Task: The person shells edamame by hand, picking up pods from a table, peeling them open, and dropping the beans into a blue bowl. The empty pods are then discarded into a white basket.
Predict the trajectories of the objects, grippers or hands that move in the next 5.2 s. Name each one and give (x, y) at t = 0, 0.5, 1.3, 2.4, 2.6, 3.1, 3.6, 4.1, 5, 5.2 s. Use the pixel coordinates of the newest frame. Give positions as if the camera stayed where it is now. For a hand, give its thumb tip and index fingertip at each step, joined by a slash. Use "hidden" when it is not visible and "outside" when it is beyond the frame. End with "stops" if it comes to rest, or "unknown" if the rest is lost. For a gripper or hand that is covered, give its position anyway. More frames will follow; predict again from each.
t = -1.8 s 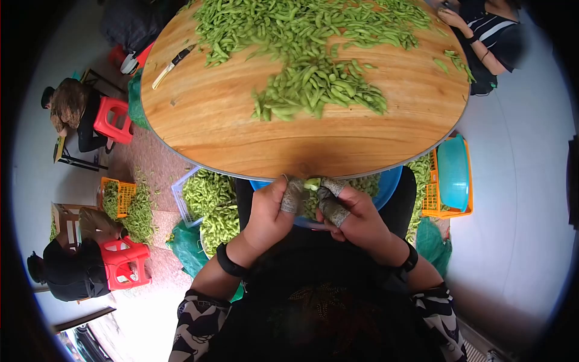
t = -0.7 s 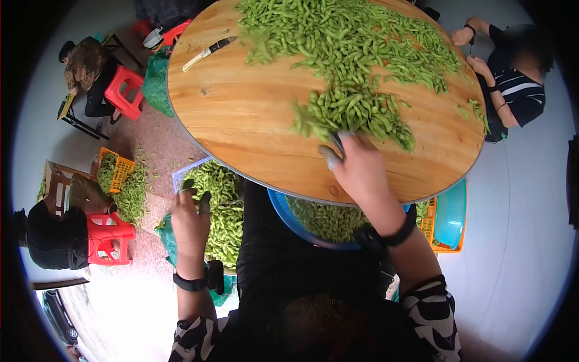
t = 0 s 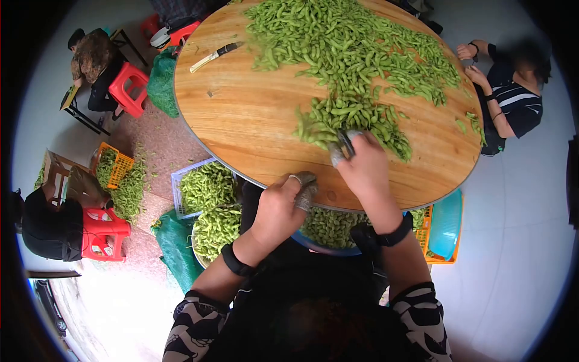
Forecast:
green edamame pod: hidden (345, 182) (347, 198) (347, 222) (353, 223) (331, 225) (341, 248) (319, 214) hidden hidden
left hand: (312, 191)/(313, 179) (342, 202)/(351, 200) (341, 214)/(345, 208) (332, 230)/(347, 230) (339, 239)/(340, 244) (314, 235)/(313, 238) (339, 253)/(339, 261) (305, 224)/(307, 229) (316, 201)/(322, 199) (321, 198)/(324, 195)
right hand: (338, 149)/(347, 136) (353, 185)/(350, 181) (358, 225)/(352, 203) (364, 233)/(352, 223) (354, 235)/(365, 210) (371, 234)/(375, 224) (350, 241)/(343, 239) (340, 226)/(348, 214) (335, 182)/(330, 169) (340, 207)/(331, 190)

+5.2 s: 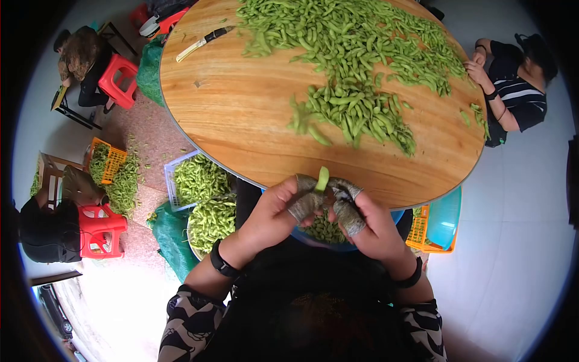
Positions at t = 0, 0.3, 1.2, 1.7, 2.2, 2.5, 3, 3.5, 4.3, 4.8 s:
green edamame pod: (322, 180) (330, 188) (341, 210) (340, 235) (341, 245) (345, 250) (335, 222) (330, 224) hidden hidden
green edamame pod: (318, 135) (318, 135) (318, 135) (318, 135) (318, 135) (318, 135) (318, 135) (318, 135) (321, 172) (323, 195)
left hand: (320, 201)/(323, 197) (325, 209)/(327, 199) (338, 225)/(335, 217) (338, 241)/(332, 249) (344, 243)/(339, 254) (344, 250)/(342, 262) (324, 225)/(327, 220) (321, 228)/(328, 221) (255, 192)/(246, 169) (326, 211)/(331, 215)
right hand: (340, 212)/(331, 192) (344, 217)/(336, 205) (355, 226)/(346, 215) (353, 227)/(349, 217) (345, 238)/(342, 231) (352, 244)/(349, 241) (356, 236)/(366, 228) (361, 236)/(365, 224) (319, 143)/(328, 136) (346, 221)/(342, 207)

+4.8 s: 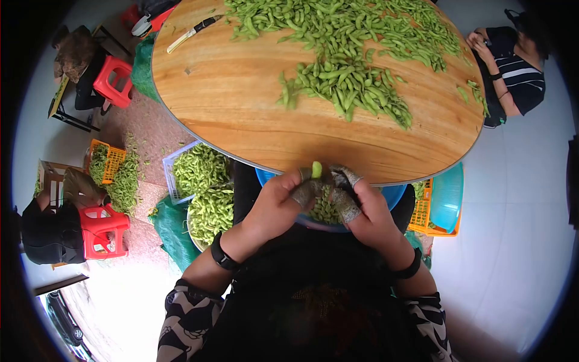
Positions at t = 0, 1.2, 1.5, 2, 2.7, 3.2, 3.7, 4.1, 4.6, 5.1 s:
green edamame pod: (317, 171) (333, 193) (336, 196) (323, 199) (330, 195) (204, 163) hidden hidden hidden hidden
green edamame pod: hidden hidden hidden hidden hidden hidden (295, 125) (329, 146) (337, 165) (342, 166)
left hand: (318, 185)/(324, 189) (331, 210)/(322, 211) (326, 219)/(328, 222) (308, 216)/(309, 217) (331, 219)/(330, 222) (199, 177)/(198, 185) (299, 146)/(303, 126) (326, 164)/(335, 158) (330, 179)/(332, 176) (321, 181)/(320, 171)
right hand: (341, 195)/(335, 180) (352, 212)/(339, 201) (351, 212)/(360, 182) (355, 219)/(358, 200) (344, 205)/(344, 191) (352, 104)/(351, 86) (324, 147)/(328, 133) (348, 174)/(344, 145) (350, 185)/(336, 158) (357, 189)/(341, 168)

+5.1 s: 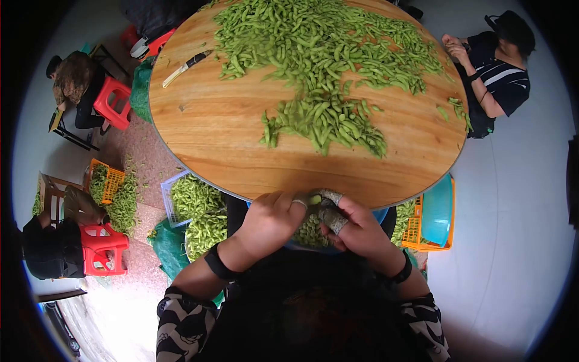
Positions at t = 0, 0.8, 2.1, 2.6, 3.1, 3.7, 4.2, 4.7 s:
green edamame pod: (315, 199) (301, 225) hidden hidden hidden hidden hidden hidden
green edamame pod: hidden hidden hidden (268, 205) (279, 204) (299, 212) (307, 210) hidden
left hand: (297, 212)/(295, 204) (296, 230)/(298, 224) (162, 204)/(147, 197) (277, 215)/(281, 208) (279, 221)/(284, 211) (299, 229)/(303, 226) (300, 220)/(300, 221) (295, 234)/(296, 230)
right hand: (328, 219)/(314, 200) (328, 229)/(323, 210) (257, 136)/(263, 125) (277, 192)/(277, 180) (295, 228)/(286, 204) (314, 222)/(299, 210) (321, 229)/(312, 209) (313, 232)/(311, 213)

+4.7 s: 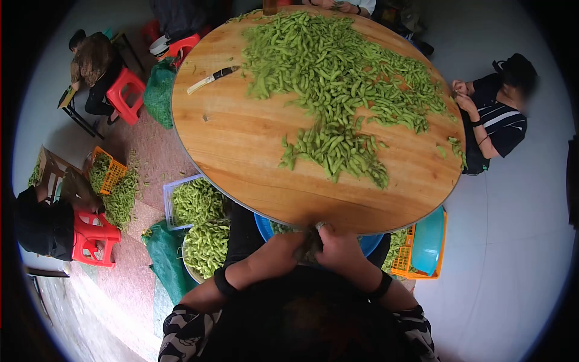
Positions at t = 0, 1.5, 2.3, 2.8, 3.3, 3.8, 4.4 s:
green edamame pod: hidden hidden hidden (353, 180) (350, 201) (315, 230) (323, 213)
left hand: (304, 248)/(305, 245) (207, 195)/(206, 198) (296, 212)/(302, 200) (262, 235)/(263, 230) (279, 240)/(280, 237) (298, 237)/(305, 234) (314, 223)/(319, 224)
right hand: (319, 249)/(319, 231) (346, 205)/(352, 191) (353, 189)/(362, 180) (351, 192)/(359, 186) (356, 214)/(359, 204) (326, 244)/(322, 229) (337, 215)/(334, 206)

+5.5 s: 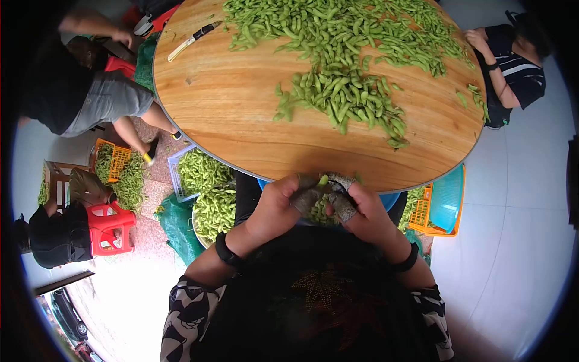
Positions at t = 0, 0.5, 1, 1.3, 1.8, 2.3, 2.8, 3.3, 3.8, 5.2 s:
green edamame pod: (323, 181) (319, 192) (314, 189) (320, 210) (321, 221) hidden hidden hidden hidden hidden
green edamame pod: (357, 177) (357, 177) (357, 177) (357, 177) (357, 177) (359, 183) (347, 197) (328, 181) (316, 177) (317, 183)
left hand: (315, 194)/(317, 187) (313, 204)/(313, 207) (308, 199)/(308, 194) (312, 218)/(320, 211) (303, 230)/(314, 219) (308, 217)/(314, 210) (190, 178)/(179, 151) (328, 200)/(335, 183) (313, 186)/(318, 185) (306, 190)/(308, 184)
right hand: (337, 203)/(326, 177) (331, 205)/(315, 188) (329, 209)/(320, 198) (330, 211)/(337, 192) (332, 226)/(336, 212) (363, 192)/(368, 181) (357, 185)/(353, 189) (342, 193)/(337, 187) (339, 204)/(328, 177) (338, 198)/(334, 180)

